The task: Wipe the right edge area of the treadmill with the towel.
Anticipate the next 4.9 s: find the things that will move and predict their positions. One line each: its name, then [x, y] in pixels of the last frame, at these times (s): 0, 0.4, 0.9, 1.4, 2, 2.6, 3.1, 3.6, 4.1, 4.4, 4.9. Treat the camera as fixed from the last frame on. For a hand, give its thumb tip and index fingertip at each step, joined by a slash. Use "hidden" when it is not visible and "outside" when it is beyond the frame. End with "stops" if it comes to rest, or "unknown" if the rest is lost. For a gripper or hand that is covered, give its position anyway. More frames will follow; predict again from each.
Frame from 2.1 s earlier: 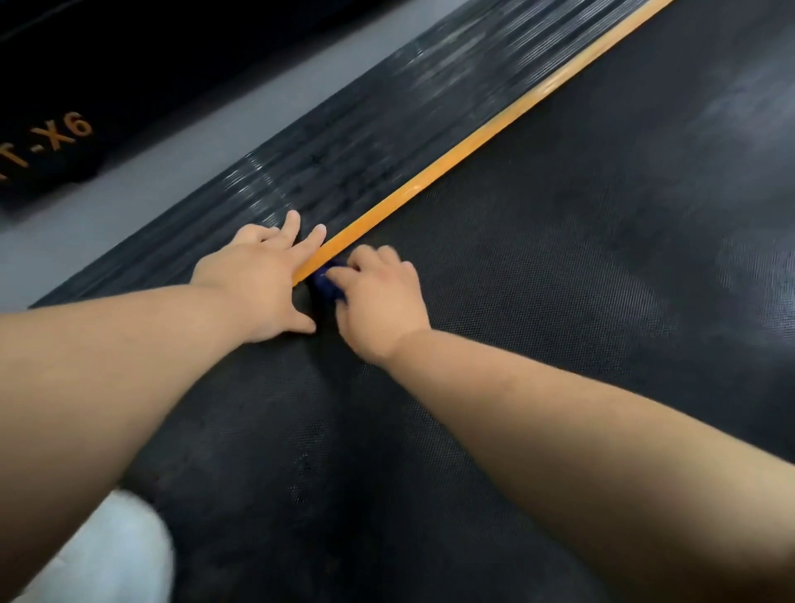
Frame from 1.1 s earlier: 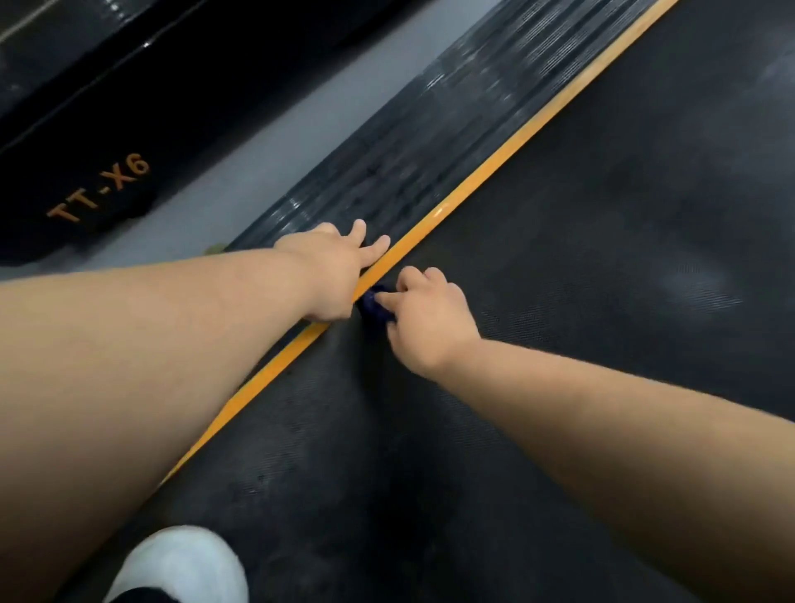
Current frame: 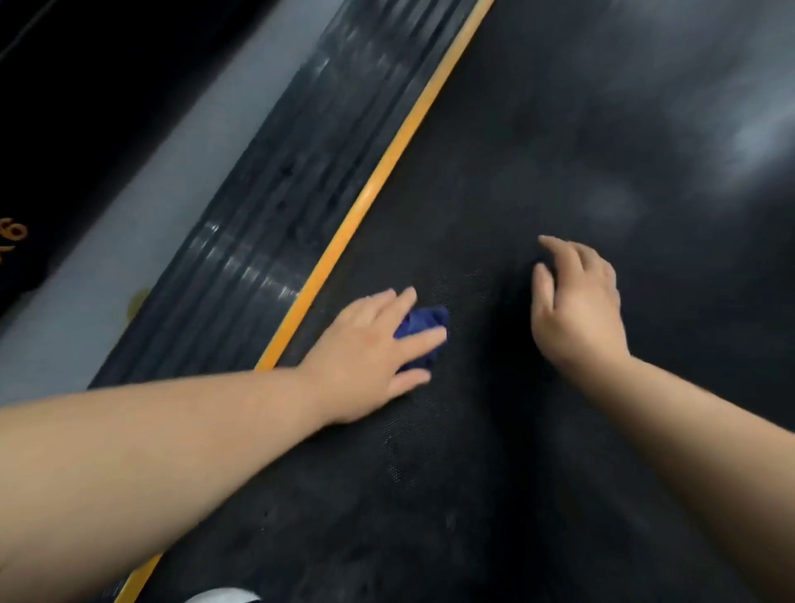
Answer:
blue towel: [419, 332] [433, 289] [456, 355] [486, 348] [518, 260] [522, 270] [541, 296] [490, 312] [472, 315] [603, 294] [708, 400]
left hand: [423, 365]/[439, 330] [422, 316]/[439, 288] [425, 386]/[448, 363] [459, 367]/[468, 359] [493, 267]/[512, 265] [497, 285]/[509, 274] [504, 316]/[529, 304] [465, 318]/[480, 304] [417, 259]/[443, 243] [501, 300]/[530, 247] [539, 363]/[605, 290]
right hand: [541, 264]/[543, 235] [552, 322]/[567, 288] [545, 317]/[565, 284] [611, 273]/[613, 244] [599, 277]/[599, 247] [622, 270]/[618, 246] [620, 281]/[612, 255] [474, 387]/[503, 319] [471, 355]/[477, 330] [599, 315]/[617, 287] [691, 412]/[729, 402]

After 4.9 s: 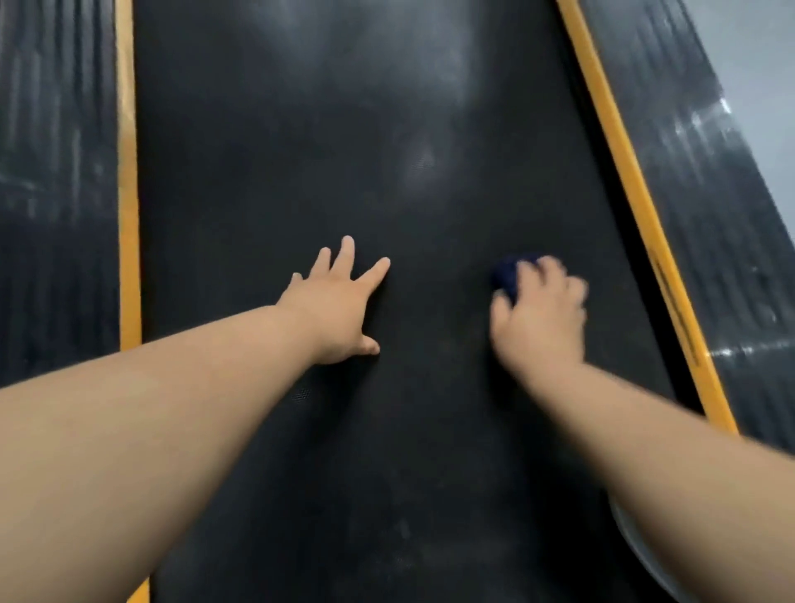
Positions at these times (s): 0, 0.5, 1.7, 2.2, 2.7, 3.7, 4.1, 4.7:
blue towel: [512, 276] [563, 302] [423, 364] [471, 339] [537, 327] [601, 229] [635, 330] [526, 337]
left hand: [380, 344]/[384, 251] [401, 362]/[435, 267] [374, 354]/[420, 265] [404, 362]/[453, 261] [406, 360]/[470, 260] [485, 364]/[524, 260] [459, 364]/[500, 269] [383, 380]/[444, 287]
right hand: [506, 294]/[526, 266] [551, 327]/[571, 291] [419, 393]/[416, 354] [455, 369]/[453, 339] [541, 340]/[536, 310] [614, 251]/[608, 225] [650, 344]/[637, 322] [551, 352]/[529, 323]

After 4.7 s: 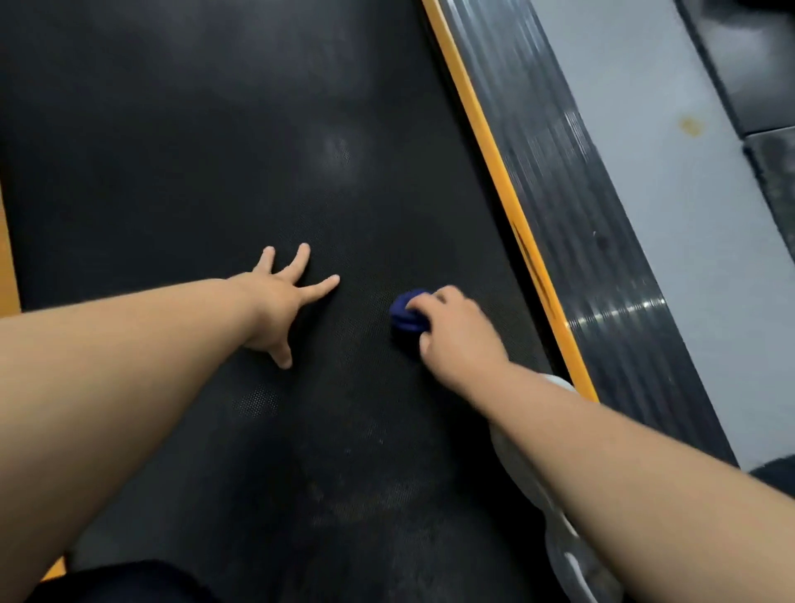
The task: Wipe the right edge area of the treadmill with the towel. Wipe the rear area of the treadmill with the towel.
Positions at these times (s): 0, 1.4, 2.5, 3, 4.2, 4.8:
blue towel: [410, 312] [336, 339] [468, 310] [475, 311] [506, 304] [522, 284]
left hand: [285, 366]/[337, 275] [290, 366]/[331, 272] [370, 388]/[362, 279] [369, 385]/[362, 278] [370, 384]/[361, 272] [506, 300]/[526, 274]
right hand: [430, 323]/[413, 299] [344, 355]/[332, 326] [476, 331]/[465, 299] [471, 345]/[459, 298] [503, 339]/[491, 293] [604, 348]/[608, 309]

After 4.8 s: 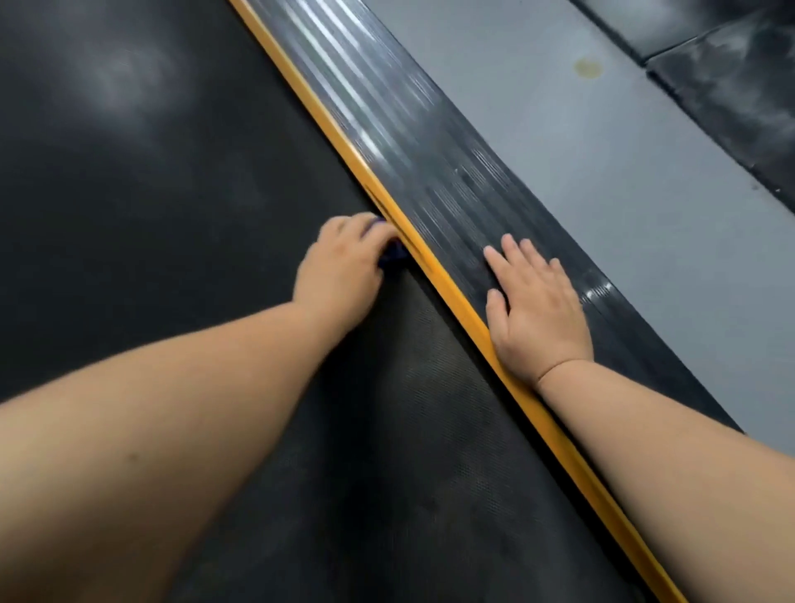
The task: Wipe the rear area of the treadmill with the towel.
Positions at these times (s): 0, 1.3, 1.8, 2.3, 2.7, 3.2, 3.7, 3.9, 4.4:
blue towel: [389, 245] [448, 353] [485, 402] [484, 401] [441, 335] [449, 347] [438, 315] [515, 447] [485, 396]
left hand: [376, 267]/[390, 233] [425, 353]/[445, 357] [449, 413]/[483, 402] [474, 429]/[493, 421] [446, 368]/[439, 332] [433, 383]/[440, 356] [416, 338]/[428, 316] [530, 487]/[540, 474] [486, 406]/[489, 388]
right hand: [492, 287]/[489, 244] [500, 286]/[489, 244] [521, 317]/[507, 274] [523, 334]/[511, 288] [523, 334]/[511, 288] [522, 335]/[513, 286] [520, 334]/[509, 286] [522, 335]/[511, 287] [514, 331]/[503, 287]

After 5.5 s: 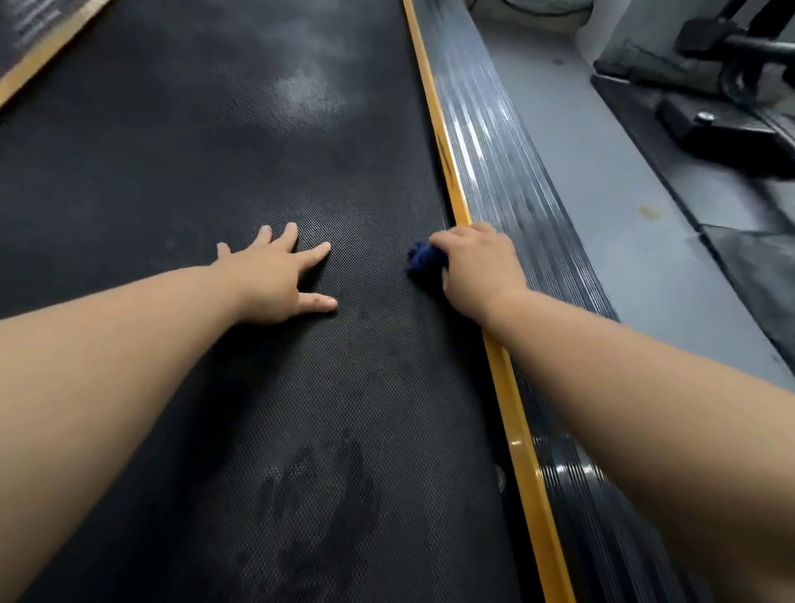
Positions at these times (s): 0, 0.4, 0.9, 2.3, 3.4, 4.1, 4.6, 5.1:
blue towel: [426, 257] [437, 304] [424, 280] [346, 254] [265, 310] [249, 254] [234, 239] [200, 250]
left hand: [338, 302]/[329, 241] [335, 313]/[314, 262] [324, 333]/[304, 281] [268, 370]/[240, 290] [221, 380]/[162, 288] [174, 387]/[133, 291] [157, 395]/[119, 293] [161, 390]/[105, 286]
right hand: [446, 262]/[432, 248] [451, 307]/[439, 290] [440, 283]/[428, 274] [349, 260]/[349, 229] [274, 304]/[247, 290] [254, 251]/[233, 237] [242, 238]/[224, 223] [208, 248]/[189, 236]

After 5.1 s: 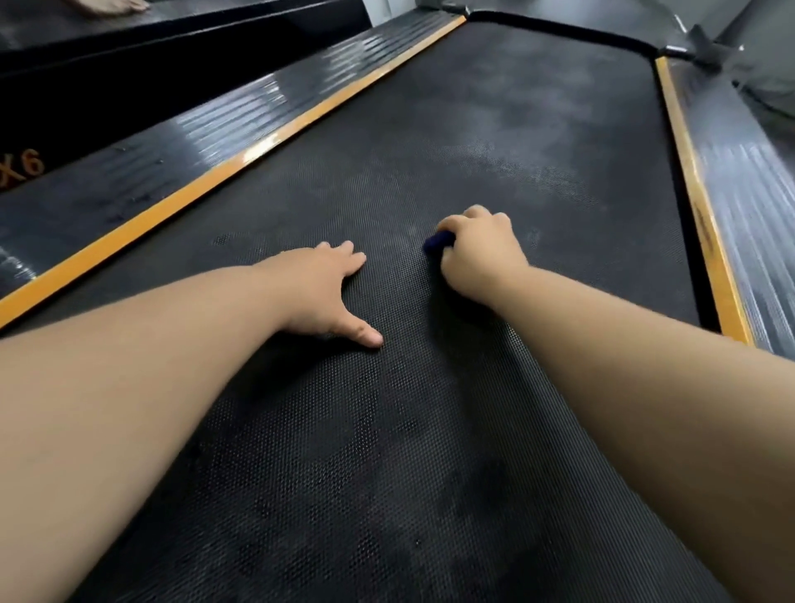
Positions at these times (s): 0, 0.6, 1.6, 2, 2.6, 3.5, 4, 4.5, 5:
blue towel: [437, 242] [390, 276] [386, 254] [372, 204] [340, 234] [289, 241] [286, 226] [245, 203] [258, 201]
left hand: [379, 345]/[363, 247] [355, 342]/[334, 234] [340, 313]/[329, 239] [324, 303]/[306, 230] [296, 295]/[272, 222] [243, 298]/[237, 219] [287, 228]/[291, 217] [251, 203]/[239, 196] [269, 204]/[262, 197]
right hand: [447, 242]/[432, 229] [398, 270]/[374, 257] [395, 254]/[368, 245] [380, 208]/[358, 205] [350, 238]/[320, 231] [295, 240]/[271, 228] [389, 242]/[377, 222] [384, 241]/[376, 234] [384, 240]/[376, 228]

